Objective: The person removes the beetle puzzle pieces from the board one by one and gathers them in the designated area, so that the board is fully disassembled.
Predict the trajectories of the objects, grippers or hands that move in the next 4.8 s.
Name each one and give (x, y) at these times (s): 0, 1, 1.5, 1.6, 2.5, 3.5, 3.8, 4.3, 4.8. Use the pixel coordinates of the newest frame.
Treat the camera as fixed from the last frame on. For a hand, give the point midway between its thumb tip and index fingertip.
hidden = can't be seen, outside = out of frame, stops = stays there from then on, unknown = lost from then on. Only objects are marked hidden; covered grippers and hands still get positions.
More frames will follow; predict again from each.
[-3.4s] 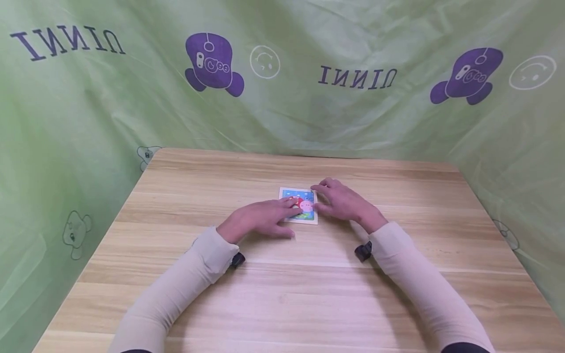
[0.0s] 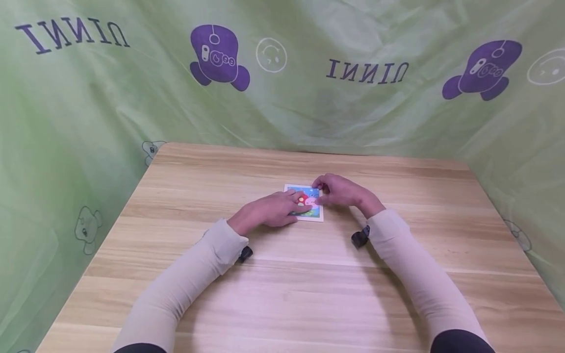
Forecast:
blue corner puzzle piece: (314, 192) (315, 192) (314, 192) (314, 192) (314, 192) (314, 189) (315, 189) (327, 186) (343, 183)
right hand: (315, 195) (315, 195) (315, 195) (315, 195) (315, 195) (315, 193) (317, 190) (330, 183) (347, 180)

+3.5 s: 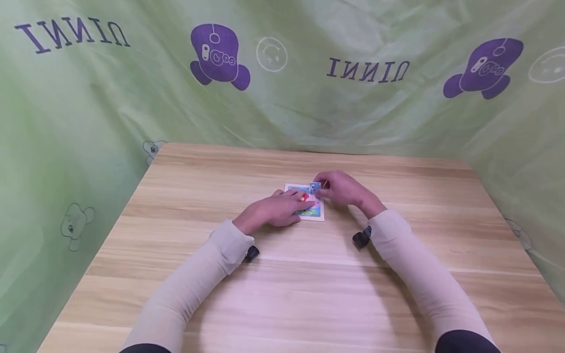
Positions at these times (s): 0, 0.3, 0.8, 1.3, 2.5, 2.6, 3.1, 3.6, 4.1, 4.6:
blue corner puzzle piece: (315, 188) (316, 188) (328, 186) (344, 182) (384, 181) (384, 182) (385, 183) (386, 184) hidden hidden
right hand: (315, 192) (317, 190) (331, 183) (348, 179) (388, 179) (389, 180) (389, 181) (390, 181) (371, 180) (346, 183)

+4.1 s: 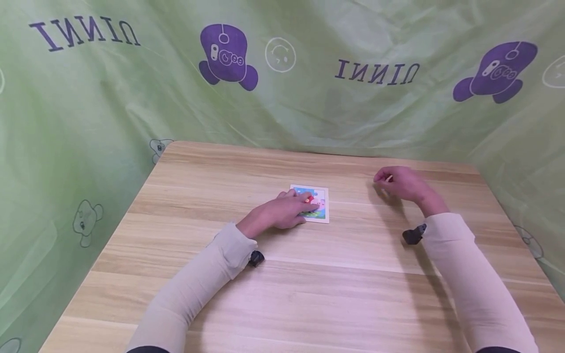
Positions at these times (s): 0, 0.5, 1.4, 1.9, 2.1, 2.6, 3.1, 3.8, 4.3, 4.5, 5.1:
right hand: (377, 183) (352, 185) (316, 190) stops

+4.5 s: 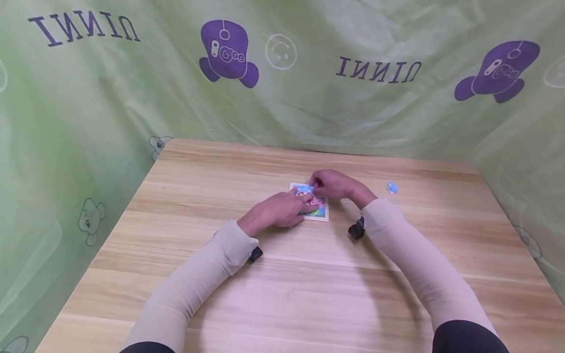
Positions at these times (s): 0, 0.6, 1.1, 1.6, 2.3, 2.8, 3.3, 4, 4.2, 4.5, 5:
blue edge puzzle piece: (308, 189) (308, 190) (307, 189) (310, 185) (336, 180) (356, 179) (374, 181) (381, 182) stops
right hand: (313, 190) (314, 192) (314, 188) (315, 182) (342, 176) (363, 175) (381, 178) (388, 179) stops

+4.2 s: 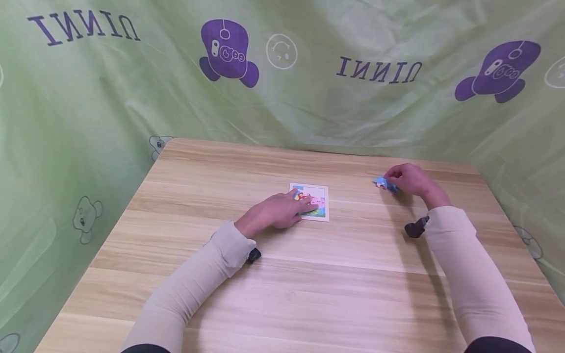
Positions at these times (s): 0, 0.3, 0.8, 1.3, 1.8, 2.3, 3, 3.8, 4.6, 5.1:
right hand: (389, 180) (388, 180) (388, 180) (374, 178) (352, 179) (323, 184) (307, 184) stops

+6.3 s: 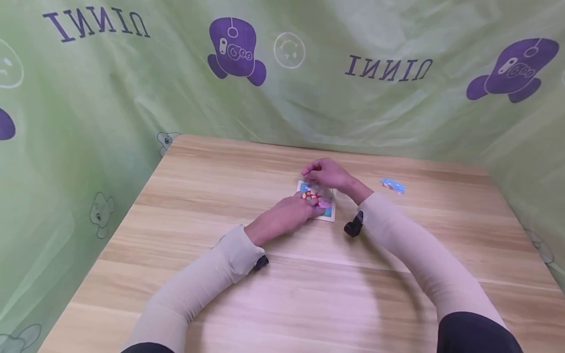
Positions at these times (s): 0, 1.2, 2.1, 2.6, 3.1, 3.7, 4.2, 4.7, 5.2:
blue corner puzzle piece: (305, 186) (304, 187) (304, 187) (304, 187) (305, 186) (304, 187) (312, 183) (329, 179) (350, 176)
right hand: (305, 177) (315, 188) (314, 184) (314, 183) (310, 183) (310, 185) (318, 180) (336, 175) (357, 172)

